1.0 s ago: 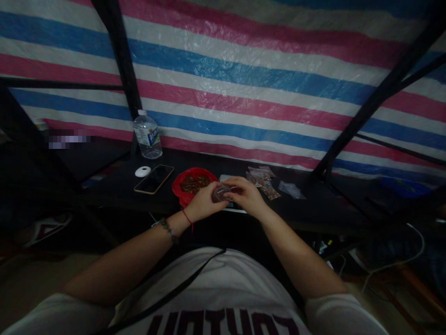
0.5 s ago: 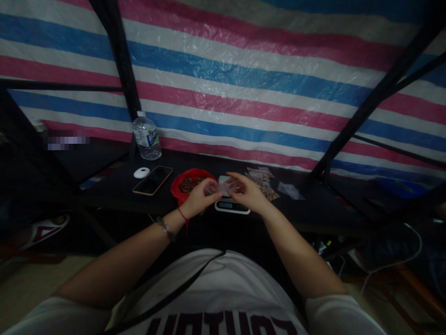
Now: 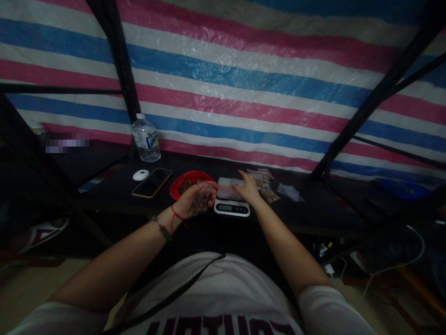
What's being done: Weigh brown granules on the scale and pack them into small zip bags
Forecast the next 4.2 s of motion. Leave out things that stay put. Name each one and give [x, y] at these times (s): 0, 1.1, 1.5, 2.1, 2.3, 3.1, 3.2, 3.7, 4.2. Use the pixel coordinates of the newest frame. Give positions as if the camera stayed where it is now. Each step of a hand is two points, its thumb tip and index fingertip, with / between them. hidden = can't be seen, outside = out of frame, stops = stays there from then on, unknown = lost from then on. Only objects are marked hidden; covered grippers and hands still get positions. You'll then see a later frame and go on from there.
small zip bag of brown granules: [202, 199] [236, 193] [235, 190] [221, 199] [223, 196] [224, 198] [223, 199] [224, 203] [223, 203]
left hand: [204, 184]/[217, 188] [222, 208]/[222, 204] [212, 198]/[211, 197] [219, 190]/[217, 190] [218, 189]/[215, 188] [219, 189]/[216, 190] [220, 190]/[217, 191] stops
right hand: [233, 185]/[236, 172] [242, 186]/[244, 187] [238, 187]/[237, 189] [228, 193]/[227, 187] [229, 190]/[230, 189] [230, 189]/[230, 189] [229, 189]/[229, 190] [225, 194]/[225, 194] [227, 193]/[228, 195]

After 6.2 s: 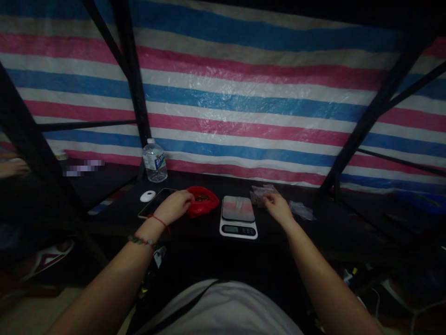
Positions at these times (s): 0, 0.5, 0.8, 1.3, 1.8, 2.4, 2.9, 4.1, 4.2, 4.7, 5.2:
small clear measuring cup: [239, 205] [239, 205] [238, 204] [206, 201] [205, 202] [203, 200] [200, 205] [204, 207] [203, 207] [203, 203] [201, 201]
red plastic-lined bowl of granules: [200, 200] [199, 208] [196, 213] stops
left hand: [190, 204]/[195, 206] [189, 227]/[196, 232] [194, 207]/[195, 209] [197, 213]/[197, 206] [197, 211]/[201, 208] [190, 199]/[195, 197] [192, 213]/[195, 210] [197, 219]/[197, 217] [196, 217]/[198, 216] [196, 207]/[199, 203] [198, 204]/[202, 199]
right hand: [265, 198]/[262, 197] [247, 202]/[248, 191] [237, 202]/[235, 194] [207, 205]/[205, 202] [206, 209]/[203, 207] [203, 209]/[199, 200] [202, 213]/[199, 210] [208, 213]/[202, 212] [207, 214]/[200, 212] [204, 214]/[200, 205] [201, 211]/[197, 203]

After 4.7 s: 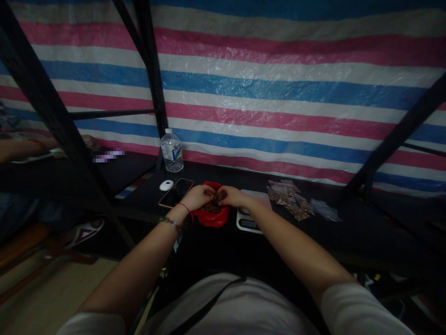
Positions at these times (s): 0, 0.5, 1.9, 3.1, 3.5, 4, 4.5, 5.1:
small clear measuring cup: [220, 195] [218, 193] [219, 194] [261, 198] stops
empty clear zip bag: hidden hidden hidden hidden hidden [319, 204] [293, 208] [239, 217]
left hand: [213, 198]/[215, 195] [215, 196]/[219, 191] [214, 193]/[219, 190] [213, 195]/[214, 197] [219, 195]/[217, 197] [223, 196]/[220, 199] [236, 200]/[235, 189] [240, 207]/[238, 208]

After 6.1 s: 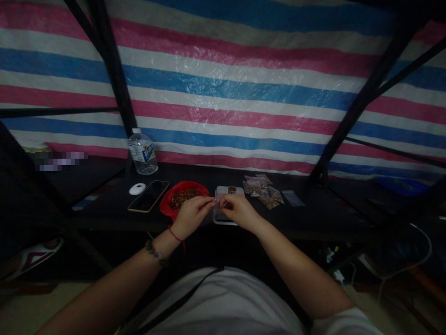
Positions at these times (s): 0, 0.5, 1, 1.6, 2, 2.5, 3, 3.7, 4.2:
small clear measuring cup: [232, 192] [232, 192] [232, 192] [223, 185] [196, 192] [193, 196] [193, 195] [205, 188] [236, 192]
empty clear zip bag: [217, 208] [216, 216] [212, 211] [179, 188] [176, 188] [176, 189] [176, 189] [176, 188] [185, 192]
left hand: [214, 204]/[215, 200] [222, 224]/[223, 201] [217, 219]/[215, 201] [188, 191]/[182, 186] [188, 190]/[183, 190] [187, 192]/[182, 189] [187, 191]/[181, 188] [186, 191]/[180, 188] [197, 194]/[191, 192]
right hand: [222, 210]/[218, 210] [220, 215]/[220, 221] [220, 204]/[215, 203] [221, 192]/[217, 180] [195, 200]/[193, 190] [193, 203]/[188, 193] [194, 203]/[188, 193] [202, 197]/[201, 187] [233, 195]/[235, 188]

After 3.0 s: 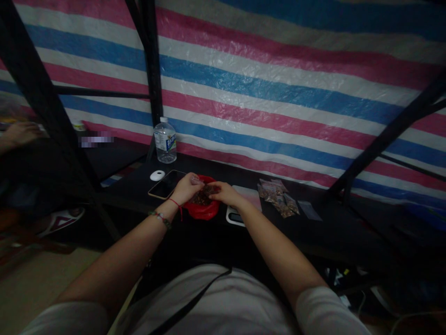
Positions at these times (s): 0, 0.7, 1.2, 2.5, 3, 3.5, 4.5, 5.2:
small clear measuring cup: [211, 190] [223, 185] [251, 193] hidden hidden [253, 196] [252, 196] [251, 200]
empty clear zip bag: [195, 181] [194, 180] [204, 186] [237, 196] [239, 196] [230, 213] [209, 188] [209, 188]
left hand: [205, 185]/[200, 181] [204, 185]/[198, 180] [215, 189]/[208, 187] [233, 202]/[226, 182] [228, 198]/[225, 183] [233, 223]/[236, 204] [219, 194]/[210, 185] [217, 194]/[209, 186]
right hand: [210, 198]/[205, 187] [219, 194]/[218, 183] [249, 196]/[251, 189] [246, 203]/[242, 190] [249, 205]/[242, 193] [230, 217]/[225, 212] [251, 197]/[253, 190] [264, 191]/[264, 187]

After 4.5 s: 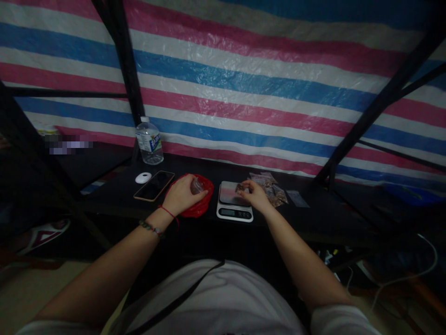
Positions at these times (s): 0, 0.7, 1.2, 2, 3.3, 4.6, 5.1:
small clear measuring cup: [240, 190] [239, 194] [239, 194] [242, 190] [259, 181] hidden [250, 185]
right hand: [240, 192]/[242, 185] [252, 184]/[252, 181] unknown

